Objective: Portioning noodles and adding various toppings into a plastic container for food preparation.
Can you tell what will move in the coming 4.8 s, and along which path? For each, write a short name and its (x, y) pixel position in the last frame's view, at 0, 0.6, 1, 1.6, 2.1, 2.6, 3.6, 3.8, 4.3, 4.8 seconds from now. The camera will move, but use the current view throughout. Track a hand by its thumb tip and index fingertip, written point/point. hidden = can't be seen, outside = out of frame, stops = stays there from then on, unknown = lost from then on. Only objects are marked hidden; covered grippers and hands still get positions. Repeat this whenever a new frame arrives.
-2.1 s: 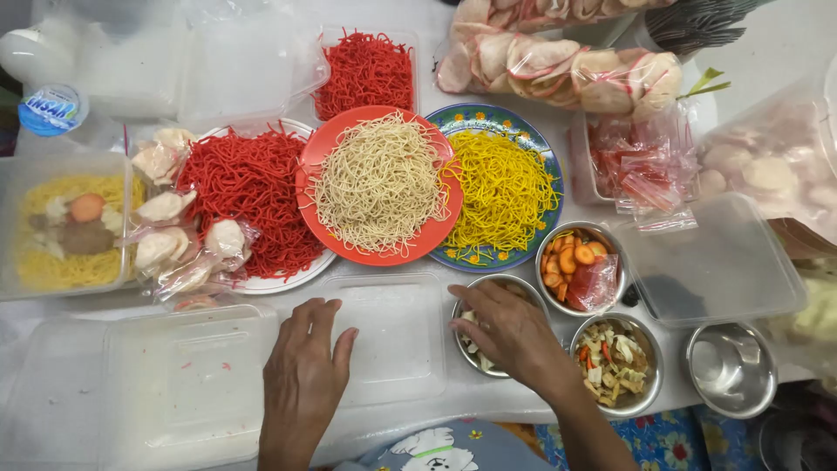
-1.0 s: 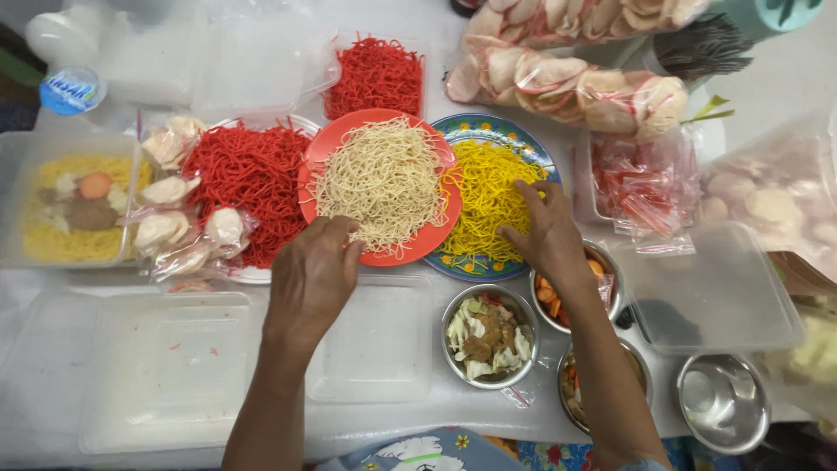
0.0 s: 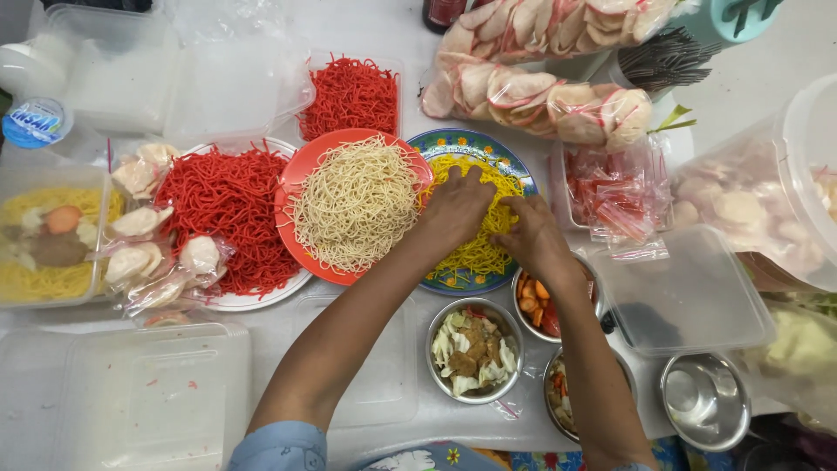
handful of yellow noodles: hidden hidden (503, 212) (515, 202) (484, 232) (343, 367) (360, 356) (357, 359) (358, 353) (357, 349)
left hand: (476, 214)/(483, 198) (479, 238)/(498, 187) (481, 207)/(492, 201) (501, 204)/(522, 192) (473, 245)/(489, 227) (334, 383)/(350, 361) (349, 368)/(350, 359) (353, 355)/(358, 350) (344, 359)/(350, 345) (335, 347)/(340, 330)
right hand: (496, 241)/(501, 203) (489, 232)/(499, 208) (493, 243)/(513, 197) (468, 231)/(480, 199) (476, 259)/(469, 247) (342, 372)/(344, 364) (383, 358)/(363, 328) (363, 379)/(346, 327) (377, 345)/(370, 333) (377, 333)/(367, 315)

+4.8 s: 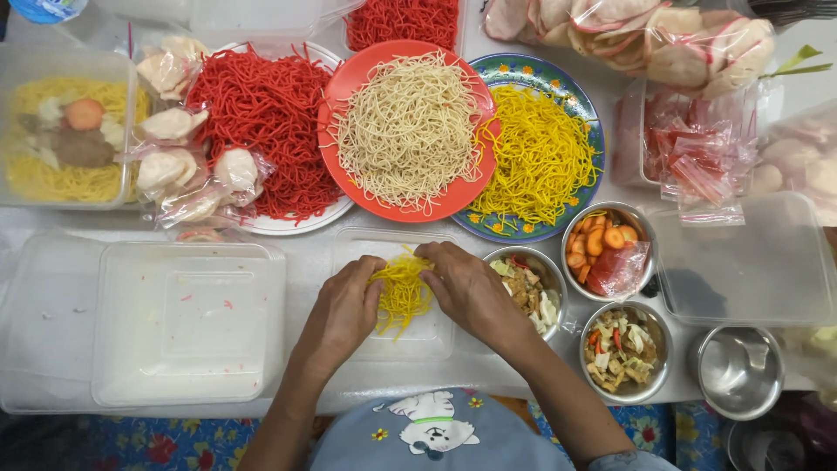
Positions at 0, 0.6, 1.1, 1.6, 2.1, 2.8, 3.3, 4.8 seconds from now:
left hand: (378, 284)/(384, 267) (374, 291)/(379, 270) (363, 285)/(377, 264) (363, 284)/(373, 256) (359, 306)/(365, 279) (366, 290)/(368, 281) (372, 275)/(374, 265) (385, 294)/(380, 289)
right hand: (427, 275)/(416, 254) (410, 301)/(398, 291) (422, 294)/(411, 284) (428, 286)/(418, 279) (428, 293)/(407, 277) (410, 281)/(399, 265) (410, 265)/(412, 263) (420, 275)/(420, 273)

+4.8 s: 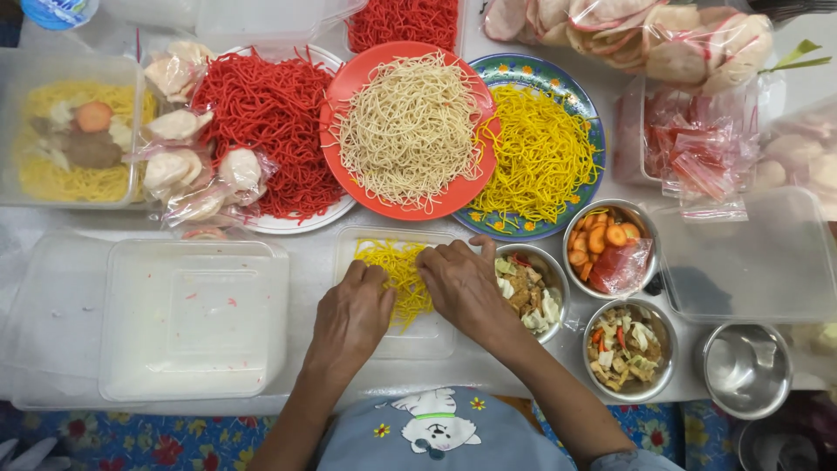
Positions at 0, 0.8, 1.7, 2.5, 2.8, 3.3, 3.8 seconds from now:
handful of yellow noodles: (399, 276) (392, 274) (395, 275) (396, 280) (397, 280) (417, 278) (449, 288)
left hand: (387, 290)/(382, 285) (378, 313)/(378, 310) (380, 313)/(374, 308) (363, 312)/(363, 303) (354, 323)/(361, 326) (394, 293)/(395, 282) (475, 179)/(480, 175)
right hand: (422, 271)/(422, 269) (426, 288)/(424, 286) (425, 311)/(418, 299) (432, 304)/(419, 294) (434, 305)/(429, 310) (431, 304)/(420, 285) (533, 243)/(533, 225)

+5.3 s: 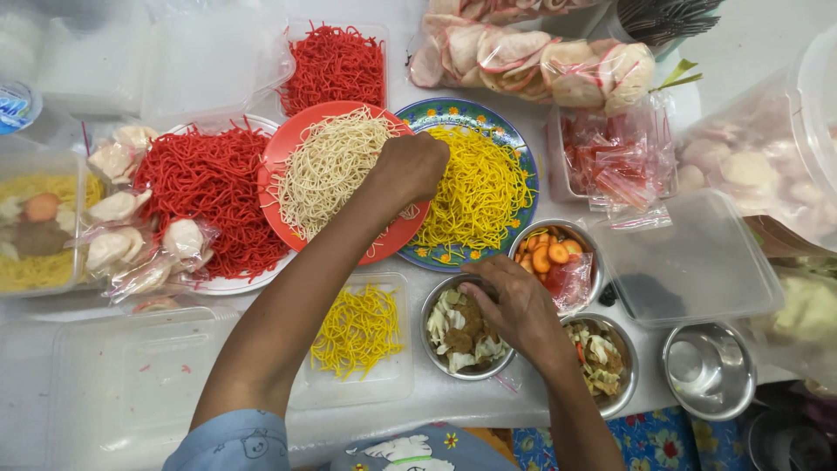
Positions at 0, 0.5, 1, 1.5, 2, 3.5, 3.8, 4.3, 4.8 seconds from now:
handful of yellow noodles: hidden hidden hidden hidden (486, 192) (500, 178) (504, 172) (347, 316) (343, 350)
left hand: (427, 173)/(429, 170) (415, 177)/(417, 170) (449, 171)/(449, 184) (459, 206)/(471, 175) (469, 207)/(481, 178) (493, 178)/(497, 170) (497, 186)/(498, 171) (337, 331)/(350, 307) (326, 369)/(327, 356)
right hand: (463, 287)/(458, 268) (456, 290)/(451, 271) (461, 287)/(459, 269) (483, 231)/(493, 183) (482, 209)/(489, 184) (488, 210)/(486, 196) (503, 200)/(489, 186) (368, 328)/(353, 320) (370, 341)/(361, 327)

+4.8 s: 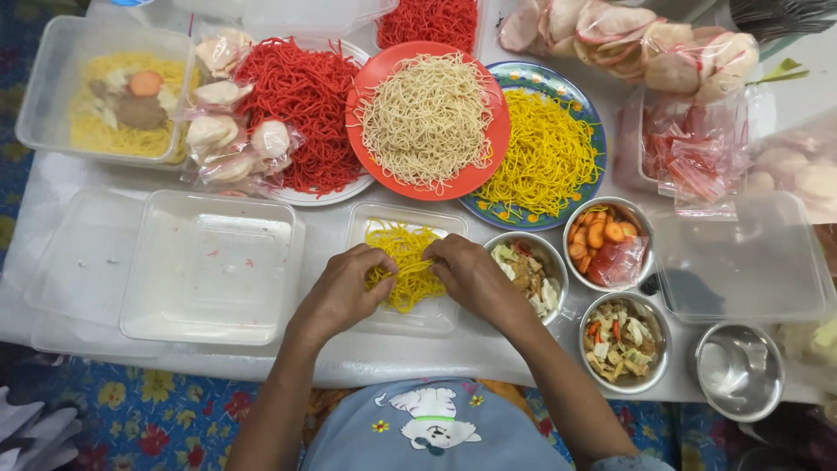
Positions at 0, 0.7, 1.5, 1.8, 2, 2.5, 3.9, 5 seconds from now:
handful of yellow noodles: (408, 270) (402, 275) (399, 257) (400, 248) (404, 247) (388, 248) (403, 248) (408, 249)
left hand: (392, 282)/(394, 271) (381, 294)/(383, 284) (368, 272)/(381, 261) (371, 245)/(380, 234) (382, 236)/(384, 222) (364, 285)/(375, 257) (372, 244)/(381, 231) (385, 268)/(387, 260)
right hand: (434, 267)/(427, 253) (434, 276)/(418, 258) (428, 266)/(412, 253) (433, 250)/(418, 235) (431, 246)/(418, 232) (391, 258)/(382, 251) (436, 243)/(423, 229) (440, 242)/(439, 244)

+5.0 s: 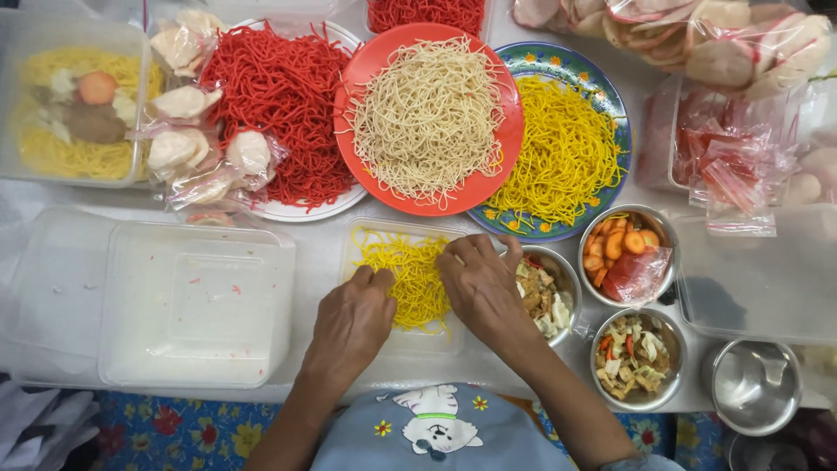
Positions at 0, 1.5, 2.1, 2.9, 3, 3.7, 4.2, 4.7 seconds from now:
left hand: (386, 298)/(387, 288) (384, 306)/(379, 302) (370, 313)/(371, 309) (378, 314)/(381, 308) (394, 316)/(398, 316) (364, 310)/(363, 308) (369, 290)/(369, 281) (401, 272)/(414, 251)
right hand: (445, 270)/(444, 272) (430, 296)/(426, 273) (420, 309)/(416, 308) (425, 322)/(421, 313) (431, 321)/(429, 309) (429, 305)/(434, 299) (446, 300)/(441, 286) (471, 292)/(463, 277)

